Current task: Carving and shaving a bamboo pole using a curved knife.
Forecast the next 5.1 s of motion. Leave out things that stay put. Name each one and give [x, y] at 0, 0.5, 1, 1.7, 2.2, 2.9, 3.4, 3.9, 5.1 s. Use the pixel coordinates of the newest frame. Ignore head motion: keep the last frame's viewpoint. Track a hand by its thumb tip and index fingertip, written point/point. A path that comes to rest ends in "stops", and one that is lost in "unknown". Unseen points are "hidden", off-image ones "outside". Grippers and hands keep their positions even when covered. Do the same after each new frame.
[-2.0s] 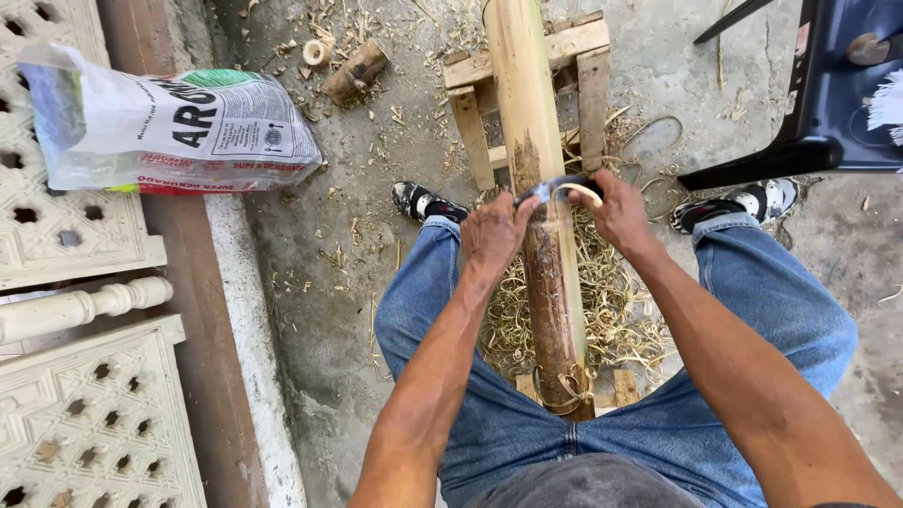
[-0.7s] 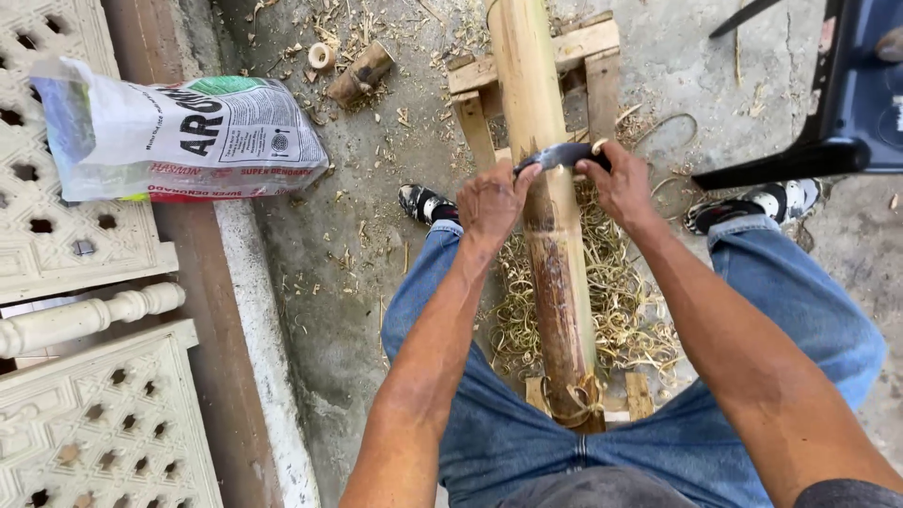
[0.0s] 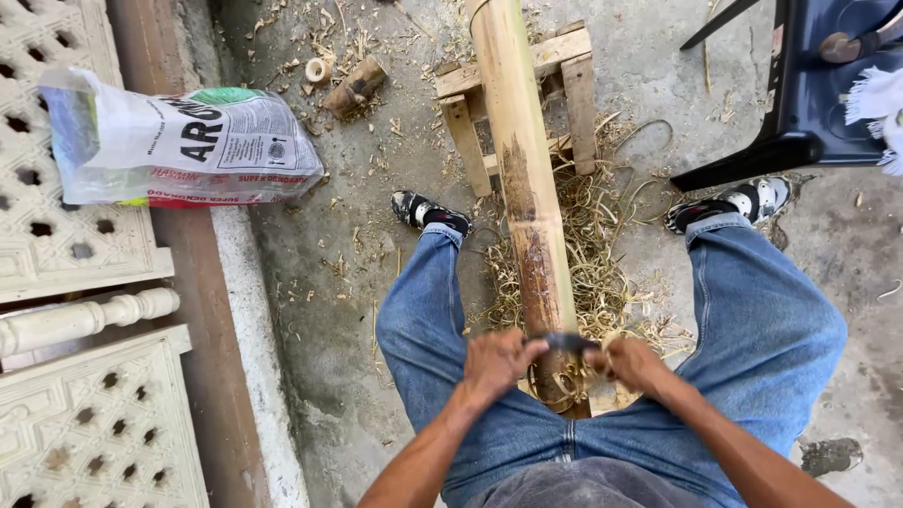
curved metal knife: [567, 341] [562, 233] [557, 246] [572, 339] [563, 214] [559, 191] [561, 200] [568, 248] [567, 207]
left hand: [544, 347]/[514, 359] [534, 249]/[507, 264] [529, 262]/[505, 280] [550, 353]/[523, 355] [531, 236]/[508, 251] [531, 206]/[509, 221] [531, 217]/[515, 235] [534, 260]/[522, 269] [536, 227]/[518, 242]
right hand: [588, 343]/[591, 348] [580, 237]/[587, 242] [577, 245]/[587, 254] [595, 345]/[600, 346] [577, 221]/[597, 222] [576, 194]/[603, 191] [589, 196]/[606, 206] [604, 230]/[621, 240] [591, 212]/[612, 216]

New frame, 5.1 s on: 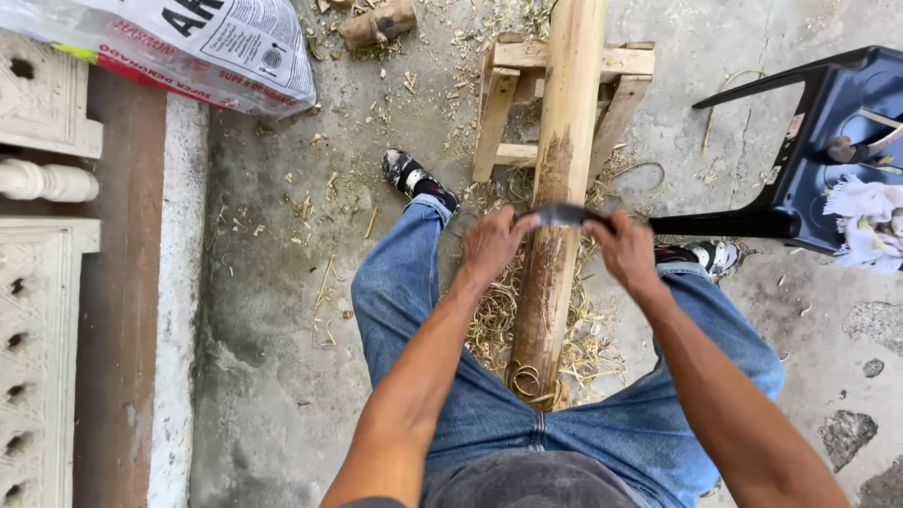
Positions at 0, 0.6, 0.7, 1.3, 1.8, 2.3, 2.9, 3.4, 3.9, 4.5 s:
curved metal knife: [567, 213] [544, 348] [552, 295] [566, 248] [558, 257] [565, 241] [566, 219] [563, 285] [564, 227] [579, 139]
left hand: [534, 223]/[510, 233] [518, 344]/[489, 345] [525, 301]/[498, 309] [538, 257]/[514, 267] [531, 266]/[508, 273] [537, 252]/[514, 257] [540, 224]/[518, 236] [544, 293]/[519, 295] [535, 233]/[514, 242] [551, 146]/[530, 150]
right hand: [589, 223]/[602, 232] [572, 347]/[578, 350] [580, 307]/[588, 315] [582, 257]/[599, 267] [579, 266]/[584, 273] [578, 248]/[588, 255] [584, 226]/[589, 234] [578, 292]/[583, 299] [589, 232]/[592, 244] [596, 146]/[619, 156]

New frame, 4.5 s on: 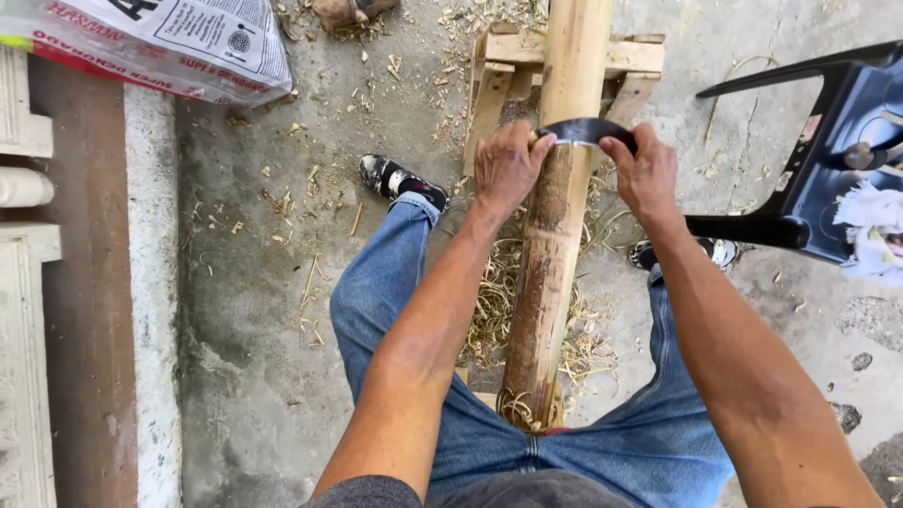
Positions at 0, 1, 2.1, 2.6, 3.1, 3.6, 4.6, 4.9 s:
curved metal knife: [584, 130] [577, 174] [576, 229] [589, 121] [582, 225] [553, 260] [556, 274] [547, 264]
left hand: [553, 138]/[529, 141] [546, 182]/[525, 189] [544, 229]/[523, 238] [560, 125]/[534, 127] [551, 230]/[525, 231] [517, 263]/[496, 273] [521, 278]/[502, 288] [513, 267]/[494, 278]
right hand: [603, 138]/[627, 149] [593, 183]/[612, 190] [593, 245]/[600, 252] [604, 140]/[620, 148] [592, 237]/[615, 243] [576, 272]/[584, 272] [570, 287]/[600, 298] [572, 277]/[585, 282]

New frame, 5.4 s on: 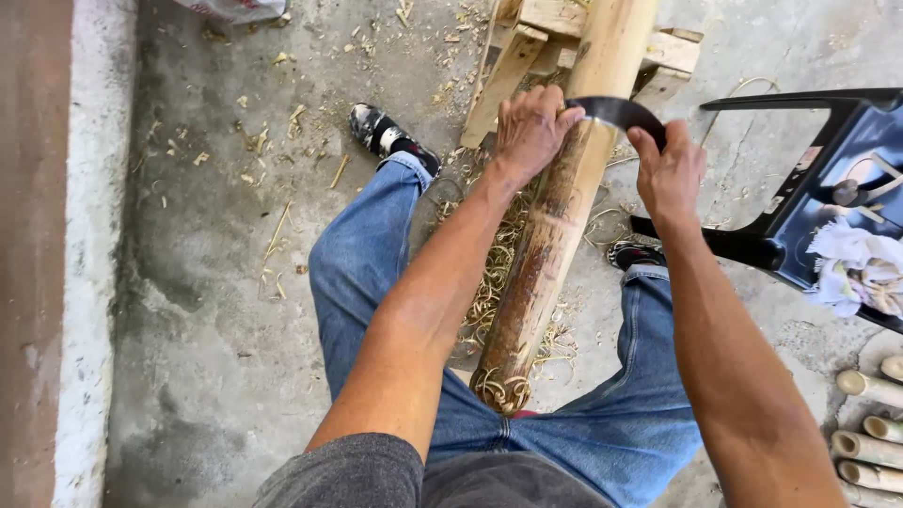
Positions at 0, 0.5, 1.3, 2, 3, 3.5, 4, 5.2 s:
curved metal knife: [617, 110] [551, 266] [604, 122] [563, 225] [585, 230] [587, 229] [568, 250] [576, 210]
left hand: [582, 111]/[558, 116] [518, 266]/[499, 273] [566, 125]/[543, 132] [528, 226]/[510, 233] [552, 222]/[532, 228] [556, 222]/[532, 229] [538, 243]/[519, 247] [539, 213]/[521, 223]
right hand: [630, 129]/[655, 147] [568, 285]/[584, 300] [617, 139]/[648, 155] [580, 243]/[590, 250] [599, 248]/[604, 258] [600, 245]/[608, 254] [586, 267]/[603, 280] [594, 225]/[604, 242]

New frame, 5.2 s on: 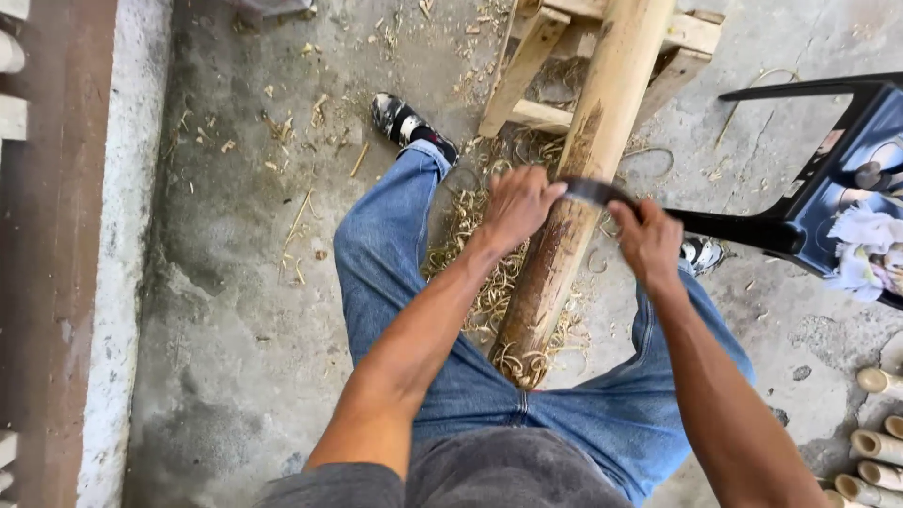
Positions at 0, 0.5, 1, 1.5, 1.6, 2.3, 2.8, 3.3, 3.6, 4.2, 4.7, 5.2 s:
curved metal knife: [595, 190] [592, 200] [539, 311] [579, 229] [572, 270] [553, 306] [598, 197] [569, 266] [599, 218] [592, 197] [562, 253] [545, 291]
left hand: [559, 193]/[542, 203] [559, 204]/[537, 213] [509, 293]/[492, 303] [548, 232]/[533, 230] [536, 266]/[517, 268] [521, 305]/[502, 309] [562, 198]/[540, 206] [537, 266]/[518, 268] [570, 218]/[547, 218] [556, 199]/[535, 201] [527, 252]/[509, 259] [510, 285]/[494, 285]
right hand: [614, 205]/[623, 222] [610, 210]/[637, 229] [561, 310]/[573, 321] [602, 240]/[620, 258] [591, 287]/[607, 303] [569, 325]/[580, 329] [620, 208]/[626, 221] [588, 281]/[589, 288] [614, 230]/[624, 241] [615, 211]/[631, 223] [589, 269]/[593, 281] [566, 311]/[576, 325]

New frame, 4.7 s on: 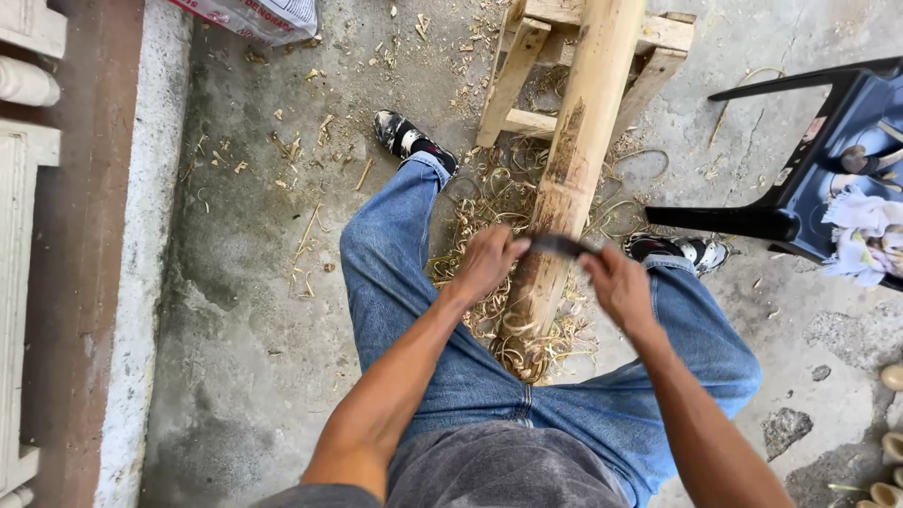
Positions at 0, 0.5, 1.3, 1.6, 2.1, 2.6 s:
curved metal knife: [560, 244] [545, 282] [534, 315] [571, 200] [549, 260] [551, 271]
left hand: [525, 244]/[508, 253] [510, 278]/[495, 279] [502, 292]/[481, 292] [539, 201]/[522, 203] [512, 253]/[499, 264] [518, 271]/[502, 275]
right hand: [586, 258]/[592, 271] [566, 300]/[577, 315] [552, 321]/[556, 333] [599, 218]/[604, 232] [574, 275]/[578, 285] [579, 287]/[585, 300]

